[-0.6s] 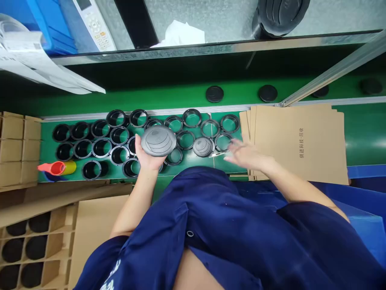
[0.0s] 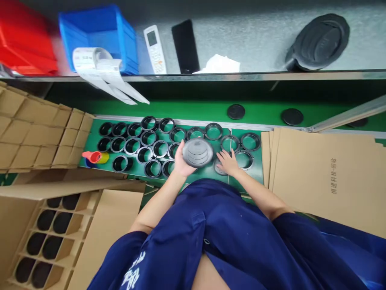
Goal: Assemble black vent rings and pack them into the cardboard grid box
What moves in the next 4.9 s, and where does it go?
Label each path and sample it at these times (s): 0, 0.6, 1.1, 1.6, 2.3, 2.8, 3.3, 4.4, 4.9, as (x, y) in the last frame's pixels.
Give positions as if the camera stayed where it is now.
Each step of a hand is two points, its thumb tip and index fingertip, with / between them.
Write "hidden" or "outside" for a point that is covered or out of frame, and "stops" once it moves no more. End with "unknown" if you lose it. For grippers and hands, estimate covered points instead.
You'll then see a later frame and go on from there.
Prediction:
black round louvered vent cover: (197, 152) (205, 151) (208, 148) (210, 148) (248, 138) (252, 139) stops
black round louvered vent cover: (236, 112) (236, 112) (236, 112) (236, 112) (236, 112) (236, 112) (206, 115) (203, 152) (206, 157)
left hand: (183, 140)/(199, 138) (192, 137)/(208, 136) (196, 135)/(211, 137) (198, 134)/(212, 135) (207, 140)/(213, 144) (193, 144)/(199, 145) (191, 128)/(197, 127) (181, 137)/(204, 134) (196, 143)/(211, 145)
right hand: (215, 162)/(215, 153) (217, 146)/(207, 145) (229, 140)/(215, 140) (224, 145)/(215, 137) (238, 141)/(250, 128) (242, 125)/(248, 120) (210, 118)/(217, 127) (224, 137)/(209, 140) (200, 173)/(200, 150)

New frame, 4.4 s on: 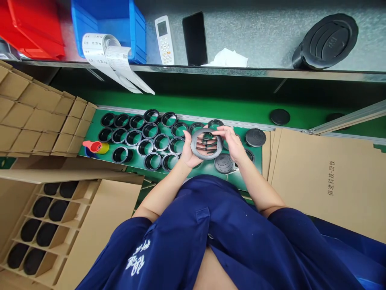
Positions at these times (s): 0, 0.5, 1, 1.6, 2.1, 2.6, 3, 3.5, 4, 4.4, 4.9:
black round louvered vent cover: (206, 144) (208, 151) (214, 126) (218, 126) stops
black round louvered vent cover: (279, 117) (279, 117) (279, 117) (279, 117) (237, 113) (203, 138) (197, 141) (210, 165) (205, 153) (206, 149) (203, 148)
left hand: (185, 129)/(209, 127) (199, 137)/(214, 140) (189, 137)/(198, 140) (189, 134)/(194, 136) (204, 124)/(211, 125) (191, 126)/(203, 124) (186, 133)/(194, 125) (197, 142)/(211, 144) (194, 138)/(209, 137) (193, 134)/(209, 133) (196, 136)/(208, 140)
right hand: (228, 130)/(212, 133) (202, 167)/(203, 144) (206, 134)/(211, 118) (244, 106)/(251, 106) (242, 111)/(246, 118) (211, 135)/(207, 129) (210, 139)/(208, 132) (202, 146)/(198, 148) (214, 147)/(207, 147) (224, 136)/(210, 141) (203, 166)/(202, 146)

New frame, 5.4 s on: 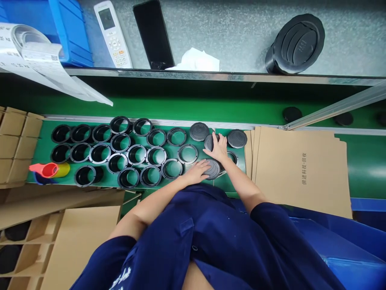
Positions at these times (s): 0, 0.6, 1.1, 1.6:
black round louvered vent cover: (199, 131) (199, 131) (201, 126) (39, 266)
black round louvered vent cover: (213, 143) (216, 143) (216, 146) (145, 162)
black flanged vent ring: (199, 135) (199, 135) (203, 131) (48, 263)
black flanged vent ring: (213, 146) (216, 146) (218, 148) (149, 163)
left hand: (210, 177)/(212, 169) (201, 154)/(205, 148) (200, 140)/(202, 119) (59, 258)/(14, 276)
right hand: (205, 151)/(214, 134) (205, 146)/(213, 133) (212, 153)/(214, 134) (138, 174)/(130, 145)

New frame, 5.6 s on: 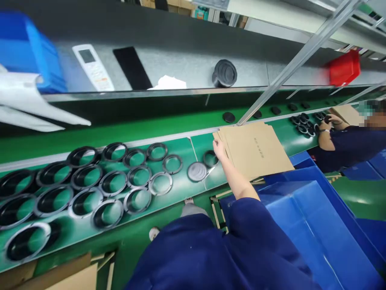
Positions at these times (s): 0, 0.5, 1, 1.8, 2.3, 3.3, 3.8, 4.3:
black round louvered vent cover: (229, 118) (227, 117) (180, 123) (158, 192) (159, 196) (157, 152) (154, 150) outside
black flanged vent ring: (157, 151) (157, 151) (157, 151) (157, 151) (157, 151) (157, 151) (157, 153) (86, 277)
right hand: (214, 141)/(213, 141) (230, 118)/(227, 119) (180, 133)/(183, 138) (166, 179)/(156, 179) (176, 173)/(160, 177) (153, 161)/(155, 143) (156, 159)/(152, 143) outside/(62, 263)

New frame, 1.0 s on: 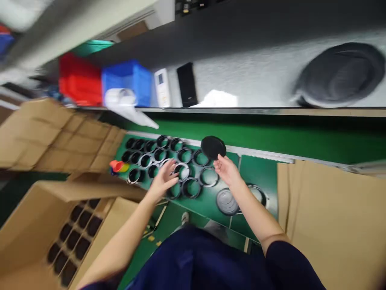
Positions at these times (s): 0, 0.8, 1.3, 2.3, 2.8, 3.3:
black round louvered vent cover: (213, 147) (147, 220) (148, 223) (196, 159) (196, 155) (103, 231)
black flanged vent ring: (201, 158) (201, 158) (201, 158) (201, 158) (200, 157) (127, 221)
left hand: (183, 160)/(181, 155) (146, 195)/(161, 184) (144, 196)/(163, 193) (152, 209)/(159, 205) (146, 219)/(151, 215) (113, 222)/(124, 208)
right hand: (216, 154)/(218, 160) (164, 208)/(167, 196) (169, 212)/(167, 198) (193, 164)/(201, 148) (196, 162)/(200, 146) (118, 223)/(126, 203)

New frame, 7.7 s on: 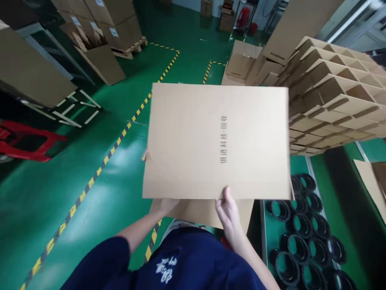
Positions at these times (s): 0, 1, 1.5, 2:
flat cardboard sheet with printed characters: (217, 142) (209, 148) (214, 146) (214, 146)
large cardboard box with grid dividers: (202, 211) (202, 211) (233, 156) (249, 156)
left hand: (171, 199)/(175, 196) (197, 163)/(194, 156) (158, 128)/(166, 131) (226, 178)/(229, 165)
right hand: (228, 187)/(227, 187) (209, 177)/(206, 183) (296, 162)/(279, 154) (286, 172)/(282, 159)

